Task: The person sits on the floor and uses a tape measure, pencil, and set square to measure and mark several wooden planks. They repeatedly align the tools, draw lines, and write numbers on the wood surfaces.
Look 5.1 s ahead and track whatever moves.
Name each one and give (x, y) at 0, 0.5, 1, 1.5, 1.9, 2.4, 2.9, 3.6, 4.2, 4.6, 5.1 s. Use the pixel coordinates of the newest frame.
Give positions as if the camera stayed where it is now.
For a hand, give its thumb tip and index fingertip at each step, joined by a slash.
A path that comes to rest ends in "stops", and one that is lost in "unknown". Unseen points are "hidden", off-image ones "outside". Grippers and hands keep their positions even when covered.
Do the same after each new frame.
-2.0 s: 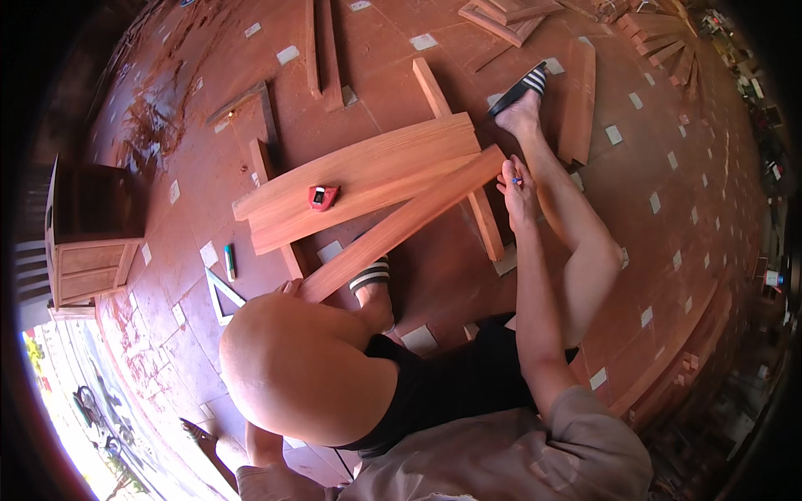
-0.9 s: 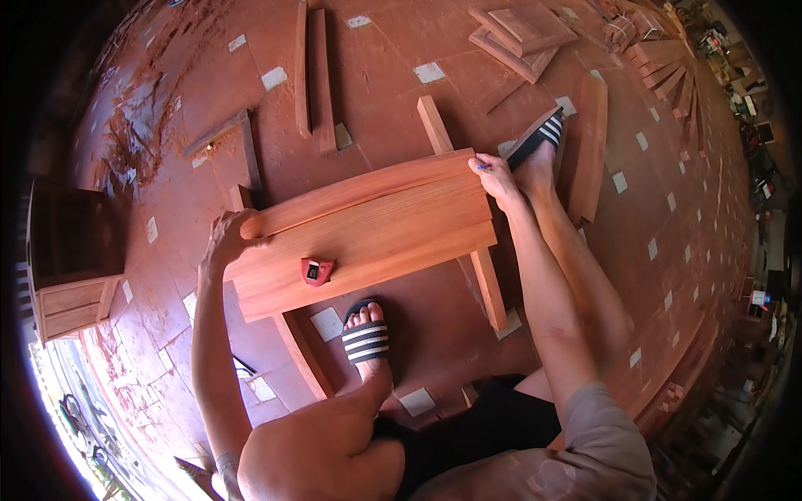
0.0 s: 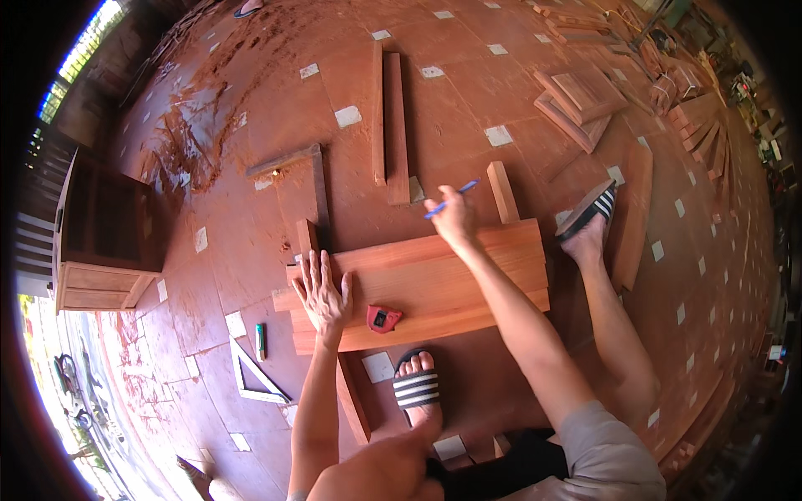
reddish wooden plank: (424, 324) (424, 324) (424, 324) (424, 324) (424, 324) (424, 324) (424, 324) (424, 324) (424, 324) (443, 317) (440, 324)
darker wooden plank: (396, 127) (407, 118) (415, 108) (413, 117) stops
rough-ended wooden plank: (377, 113) (377, 113) (377, 113) (379, 107) (384, 119) (388, 124) (377, 128) (391, 133) stops
blue ballpoint pen: (451, 200) (433, 180) (439, 176) (394, 173) (403, 176) (413, 192) (407, 195) (455, 209) (559, 328) (549, 307) (544, 311)
right hand: (429, 203)/(444, 189) (413, 177)/(415, 181) (432, 168)/(439, 167) (371, 176)/(391, 172) (390, 173)/(389, 178) (410, 187)/(411, 188) (399, 200)/(404, 189) (440, 208)/(438, 203) (539, 323)/(556, 309) (523, 310)/(548, 288) (524, 311)/(543, 291)

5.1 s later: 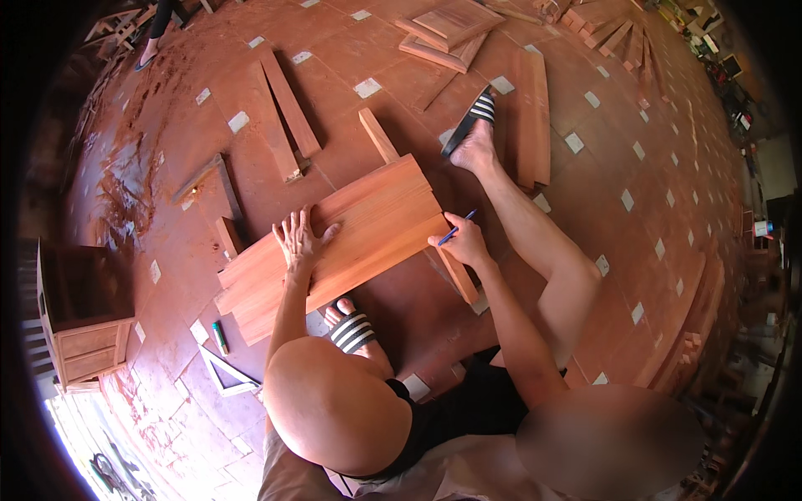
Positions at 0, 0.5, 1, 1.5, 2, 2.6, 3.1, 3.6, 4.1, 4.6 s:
reddish wooden plank: (352, 268) (343, 277) (345, 275) (344, 278) (341, 278) (337, 284) stops
blue ballpoint pen: (455, 229) (447, 201) (444, 199) (459, 215) (465, 208) (425, 287) (386, 298) (396, 309) (406, 320) (406, 320)
teal correction pen: (221, 337) (221, 337) (221, 337) (221, 337) (221, 337) (223, 335) (251, 317) (370, 295) (453, 218) (377, 252)
left hand: (336, 226)/(308, 203) (250, 316)/(231, 329) (326, 383)/(320, 390) (246, 323)/(243, 327) (240, 317)/(241, 319) (228, 345)/(219, 346) (257, 329)/(266, 326) (370, 314)/(377, 322) (343, 318)/(357, 327) (365, 276)/(370, 277)
right hand: (433, 233)/(449, 210) (431, 197)/(435, 189) (431, 196)/(435, 188) (442, 212)/(447, 206) (444, 208)/(447, 204) (428, 316)/(418, 301) (349, 314)/(349, 308) (363, 276)/(368, 297) (452, 189)/(453, 209) (371, 218)/(378, 244)

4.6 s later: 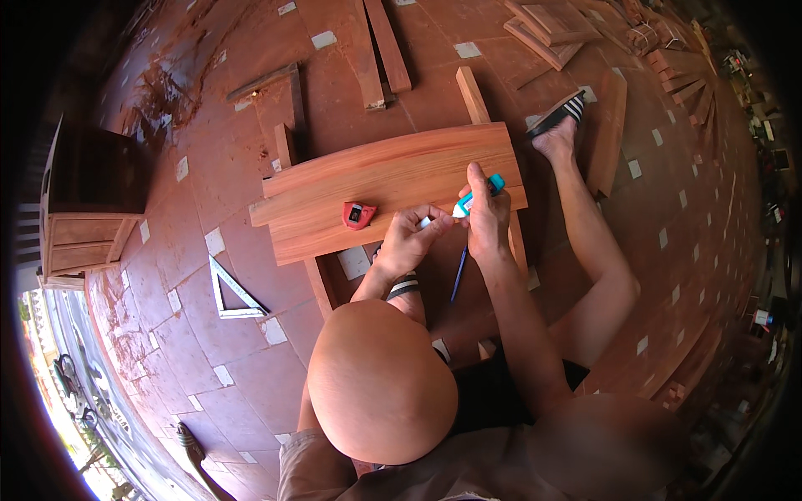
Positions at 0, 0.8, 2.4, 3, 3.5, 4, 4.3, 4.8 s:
teal correction pen: (479, 195) (414, 183) (425, 187) (434, 190) (421, 213) (425, 211) (429, 212) (410, 164)
left hand: (443, 220)/(444, 224) (352, 206)/(336, 190) (353, 210)/(334, 194) (353, 205)/(334, 190) (352, 205)/(334, 190) (352, 205)/(334, 188) (352, 204)/(334, 189) (359, 204)/(336, 190)
right hand: (475, 163)/(469, 191) (394, 186)/(414, 191) (407, 189)/(425, 195) (416, 187)/(430, 198) (405, 213)/(416, 216) (409, 211)/(420, 216) (413, 214)/(424, 217) (393, 167)/(409, 172)

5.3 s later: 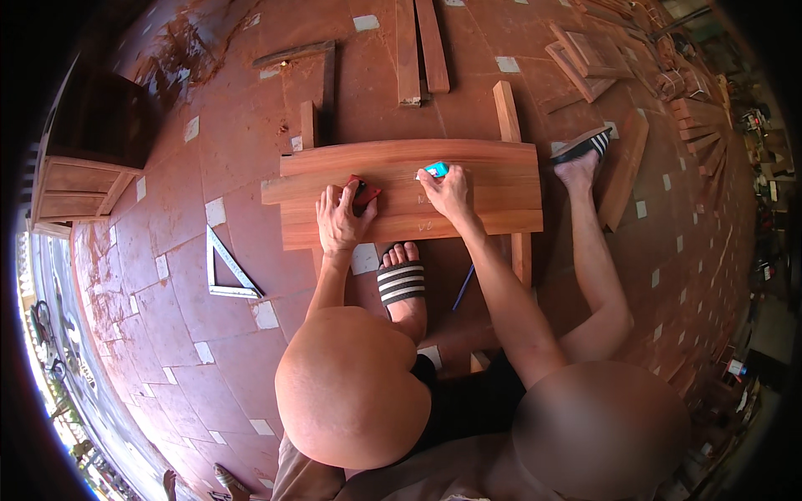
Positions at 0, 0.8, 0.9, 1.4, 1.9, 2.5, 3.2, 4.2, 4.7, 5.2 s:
teal correction pen: (434, 170) (443, 153) (435, 143) (433, 143) (445, 144) (431, 168) (416, 199) (415, 255) (252, 227) (242, 243)
small clear pen cap: hidden hidden hidden hidden hidden (343, 204) (378, 202) hidden hidden hidden
left hand: (381, 199)/(361, 182) (376, 198)/(355, 174) (374, 198)/(355, 176) (369, 198)/(353, 177) (364, 196)/(351, 177) (334, 198)/(343, 191) (382, 210)/(380, 183) (424, 259)/(408, 243) (255, 221)/(244, 222) (287, 234)/(292, 235)
right hand: (418, 169)/(433, 176) (426, 151)/(438, 160) (418, 143)/(430, 151) (417, 143)/(431, 151) (428, 141)/(445, 153) (419, 167)/(415, 168) (397, 190)/(398, 194) (417, 221)/(421, 232) (496, 210)/(501, 208) (529, 224)/(529, 220)

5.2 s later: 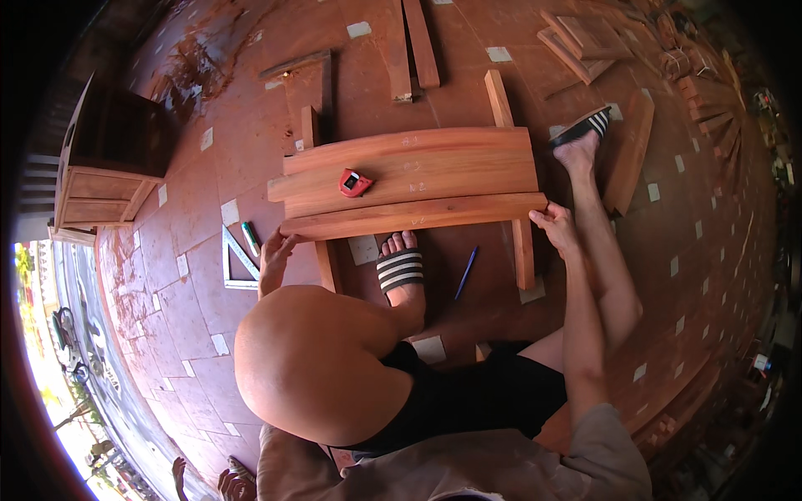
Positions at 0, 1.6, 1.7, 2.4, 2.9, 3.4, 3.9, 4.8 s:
longer reddish wooden plank: (400, 164) (400, 164) (400, 164) (400, 164) (400, 164) (397, 169) (401, 179) (405, 189)
red tape measure: (355, 183) (355, 183) (355, 183) (355, 183) (328, 164) hidden hidden hidden
left hand: (295, 229)/(301, 231) (404, 235)/(403, 179) (403, 238)/(403, 182) (400, 217)/(386, 189) (373, 186)/(356, 164) (274, 182)/(264, 187) (278, 208)/(275, 205) (260, 207)/(256, 200)
right hand: (530, 210)/(531, 206) (543, 179)/(536, 187) (543, 180)/(535, 187) (538, 191)/(537, 198) (535, 167)/(538, 168) (528, 168)/(529, 169) (539, 169)/(541, 174) (541, 170)/(544, 173)

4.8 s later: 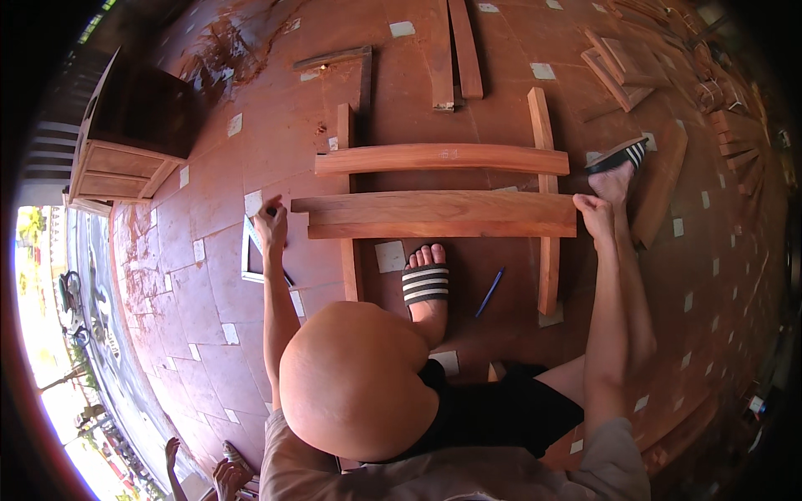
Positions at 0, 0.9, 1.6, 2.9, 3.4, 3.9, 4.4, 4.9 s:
reddish wooden plank with a knot: (441, 155) (453, 178) (453, 184) (447, 183) stops
blue ballpoint pen: (490, 293) (490, 293) (490, 293) (493, 283) (505, 284) (503, 293) (563, 227) (639, 220)
large L-shaped try square: (366, 63) (366, 63) (366, 63) (366, 63) (366, 63) (370, 59) (460, 4) (670, 156)
left hand: (286, 201)/(282, 194) (329, 174)/(318, 168) (325, 190)/(318, 183) (426, 205)/(424, 181) (411, 132)/(397, 125) (383, 103)/(370, 115) (450, 123)/(428, 134) (568, 262)/(562, 225)
right hand: (575, 195)/(576, 198) (561, 174)/(577, 186) (565, 185)/(575, 203) (501, 295)/(491, 280) (510, 283)/(507, 274) (507, 285)/(506, 282) (546, 219)/(545, 206) (637, 189)/(624, 197)

